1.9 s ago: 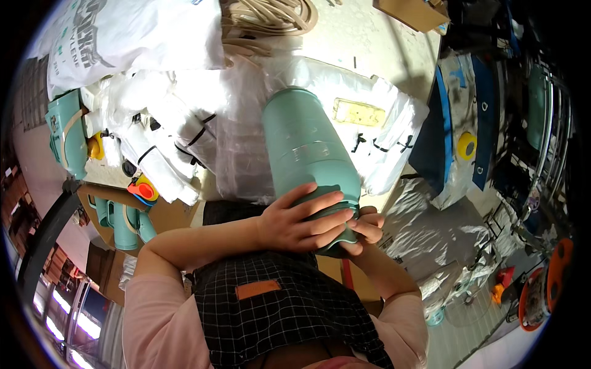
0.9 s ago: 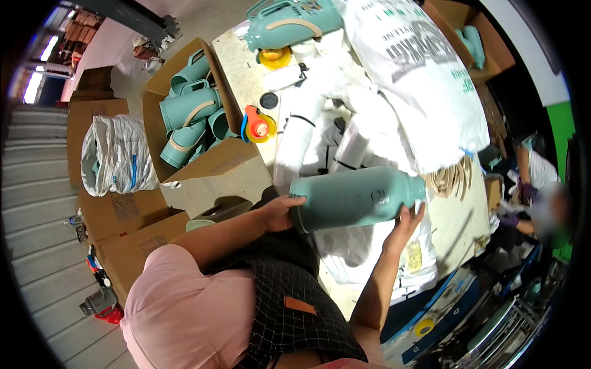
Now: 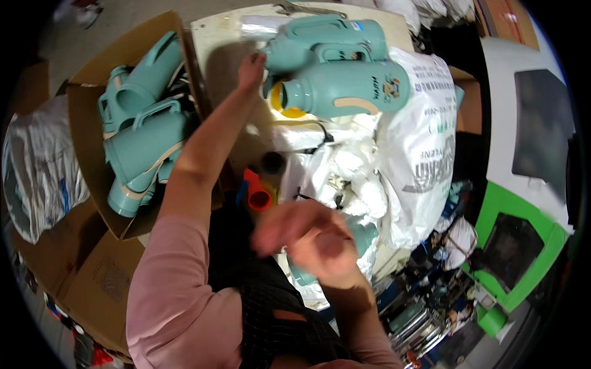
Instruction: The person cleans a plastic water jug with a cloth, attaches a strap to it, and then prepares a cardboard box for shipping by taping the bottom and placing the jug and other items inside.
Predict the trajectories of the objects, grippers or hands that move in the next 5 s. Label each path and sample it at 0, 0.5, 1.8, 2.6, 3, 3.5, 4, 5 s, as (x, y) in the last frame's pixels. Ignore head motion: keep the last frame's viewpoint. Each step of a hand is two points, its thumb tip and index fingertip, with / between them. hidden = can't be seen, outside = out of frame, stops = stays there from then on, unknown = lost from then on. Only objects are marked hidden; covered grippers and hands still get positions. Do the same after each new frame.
teal plastic jug shell without strap: (358, 240) (358, 240) (358, 240) (358, 240) (358, 240) (331, 252) (323, 253) (276, 308)
teal jug with beige strap: (346, 89) (364, 116) (335, 155) (339, 160) stops
teal jug with beige strap: (328, 43) (338, 71) (320, 50) (319, 39) stops
small white tissue cloth: hidden hidden hidden hidden (346, 116) (295, 218) (221, 286) (132, 269)
white tissue pack: hidden hidden (375, 104) (377, 105) (392, 114) (370, 115) hidden hidden
left hand: (266, 55)/(262, 57) (239, 81)/(248, 86) (271, 63)/(278, 60) (339, 104)/(333, 89) (329, 121)/(329, 114) (275, 222)/(288, 215) (206, 283)/(213, 281) (126, 272)/(130, 271)
right hand: (329, 243)/(288, 242) outside (385, 142)/(386, 136) (395, 108)/(379, 99) (395, 109)/(392, 105) (375, 229)/(384, 233) (338, 243)/(351, 255) (303, 278)/(303, 273)

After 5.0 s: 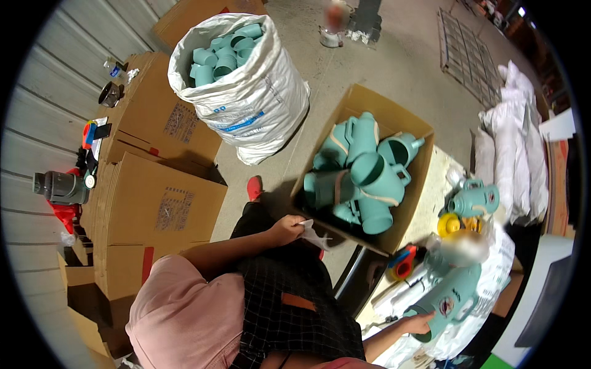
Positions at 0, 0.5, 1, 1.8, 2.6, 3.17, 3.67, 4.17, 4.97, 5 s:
teal plastic jug shell without strap: (445, 303) (243, 41) (209, 47) stops
small white tissue cloth: (314, 234) (220, 152) (222, 66) outside outside outside outside outside hidden hidden
translucent plastic bottle: hidden hidden hidden hidden (356, 19) outside outside outside stops
red bottle cap: hidden hidden hidden hidden (359, 20) outside outside outside outside outside
left hand: (303, 230)/(304, 233) (208, 148)/(213, 153) (231, 66)/(233, 65) (323, 1)/(325, 2) outside outside outside outside stops
right hand: (434, 310)/(425, 313) (244, 46)/(241, 46) (235, 60)/(237, 61) outside (357, 20)/(363, 19) outside outside outside stops

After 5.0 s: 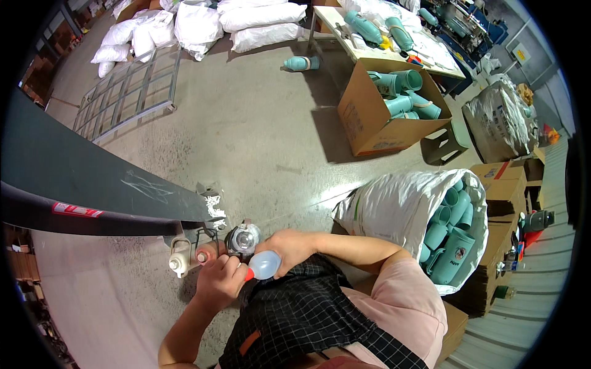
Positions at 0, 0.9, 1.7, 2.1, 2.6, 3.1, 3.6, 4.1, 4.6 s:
small white tissue cloth: hidden hidden hidden hidden hidden (228, 275) (219, 270) (222, 248) (226, 238)
translucent plastic bottle: (264, 265) (267, 261) (266, 265) (267, 268) (270, 262) (261, 255) (260, 251) (259, 242) (271, 251)
red bottle cap: (249, 274) (251, 270) (248, 275) (250, 277) (254, 270) (233, 266) (214, 254) (207, 238) (223, 245)
left hand: (244, 277)/(242, 270) (252, 281)/(244, 271) (251, 284)/(242, 276) (251, 285)/(243, 280) (251, 283)/(246, 267) (241, 271)/(228, 262) (205, 252)/(216, 256) (203, 240)/(207, 237) (223, 247)/(220, 240)
right hand: (279, 277)/(261, 259) (282, 273)/(266, 254) (279, 278)/(263, 260) (282, 280)/(263, 263) (281, 274)/(261, 258) (270, 268)/(254, 248) (267, 264)/(257, 245) (264, 259)/(259, 237) (252, 262)/(252, 247)

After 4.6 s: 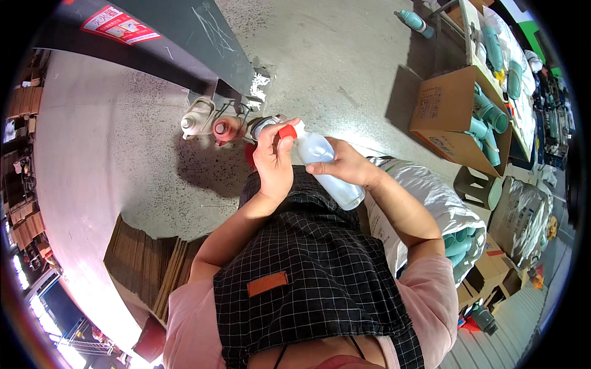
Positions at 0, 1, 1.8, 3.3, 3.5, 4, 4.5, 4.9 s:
small white tissue cloth: (297, 127) (273, 118) (258, 133) hidden hidden hidden hidden (211, 136)
translucent plastic bottle: (328, 169) (292, 150) (300, 146) (226, 139) (208, 133) (188, 121) (190, 108) (226, 87)
red bottle cap: (287, 133) (258, 110) (276, 130) (203, 144) (188, 138) (172, 126) (208, 94) (228, 78)
left hand: (289, 135)/(287, 125) (260, 111)/(261, 106) (280, 133)/(272, 127) (207, 151)/(201, 146) (192, 141)/(186, 142) (177, 128)/(170, 131) (179, 120)/(177, 115) (211, 136)/(213, 133)
right hand: (309, 170)/(309, 152) (280, 158)/(293, 127) (296, 165)/(305, 129) (235, 148)/(220, 128) (217, 140)/(202, 125) (196, 124)/(182, 115) (199, 112)/(187, 102) (231, 91)/(232, 79)

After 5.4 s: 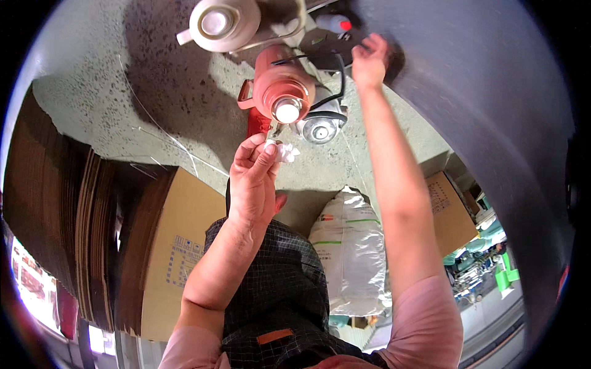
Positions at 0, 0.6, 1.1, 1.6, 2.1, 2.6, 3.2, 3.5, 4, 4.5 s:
small white tissue cloth: (284, 151) (369, 330) (404, 326) (415, 320) (407, 316) (397, 309) (412, 301) (425, 295) (452, 281) (464, 272)
left hand: (267, 147)/(264, 136) (367, 337)/(372, 328) (408, 327)/(408, 323) (419, 321)/(417, 317) (418, 306)/(416, 306) (412, 286)/(411, 284) (422, 259)/(424, 254) (451, 254)/(453, 249) (464, 244)/(470, 244) (467, 246)/(471, 245)
right hand: (354, 46)/(370, 37) (369, 333)/(372, 328) (401, 331)/(405, 325) (415, 322)/(415, 319) (408, 316)/(407, 316) (398, 309)/(397, 309) (412, 301)/(412, 302) (425, 295)/(425, 295) (452, 281)/(452, 281) (464, 272)/(464, 271)

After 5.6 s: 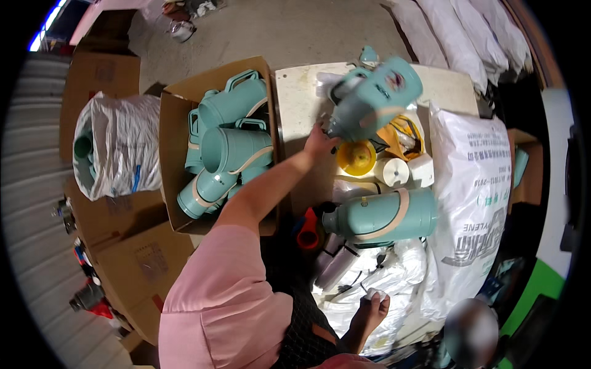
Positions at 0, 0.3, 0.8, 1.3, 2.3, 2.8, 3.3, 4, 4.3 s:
teal plastic jug shell without strap: (83, 149) (83, 149) (83, 149) (83, 149) (70, 146) (133, 191) (288, 311) (328, 313) (326, 308)
small white tissue cloth: (375, 295) (351, 295) (264, 290) (191, 258) (107, 199) (122, 240) (286, 331) (327, 322) (331, 319)
left hand: (338, 138)/(324, 125) (300, 218)/(295, 206) (231, 252)/(229, 242) (139, 203)/(143, 201) (77, 156)/(80, 153) (114, 213)/(116, 203) (256, 313)/(262, 307) (310, 326)/(316, 318) (306, 320)/(310, 311)
right hand: (378, 295)/(378, 294) (351, 294)/(354, 293) (264, 289)/(266, 287) (158, 211)/(160, 209) (107, 201)/(108, 200) (121, 240)/(123, 238) (282, 330)/(286, 331) (320, 325)/(326, 324) (328, 320)/(332, 322)

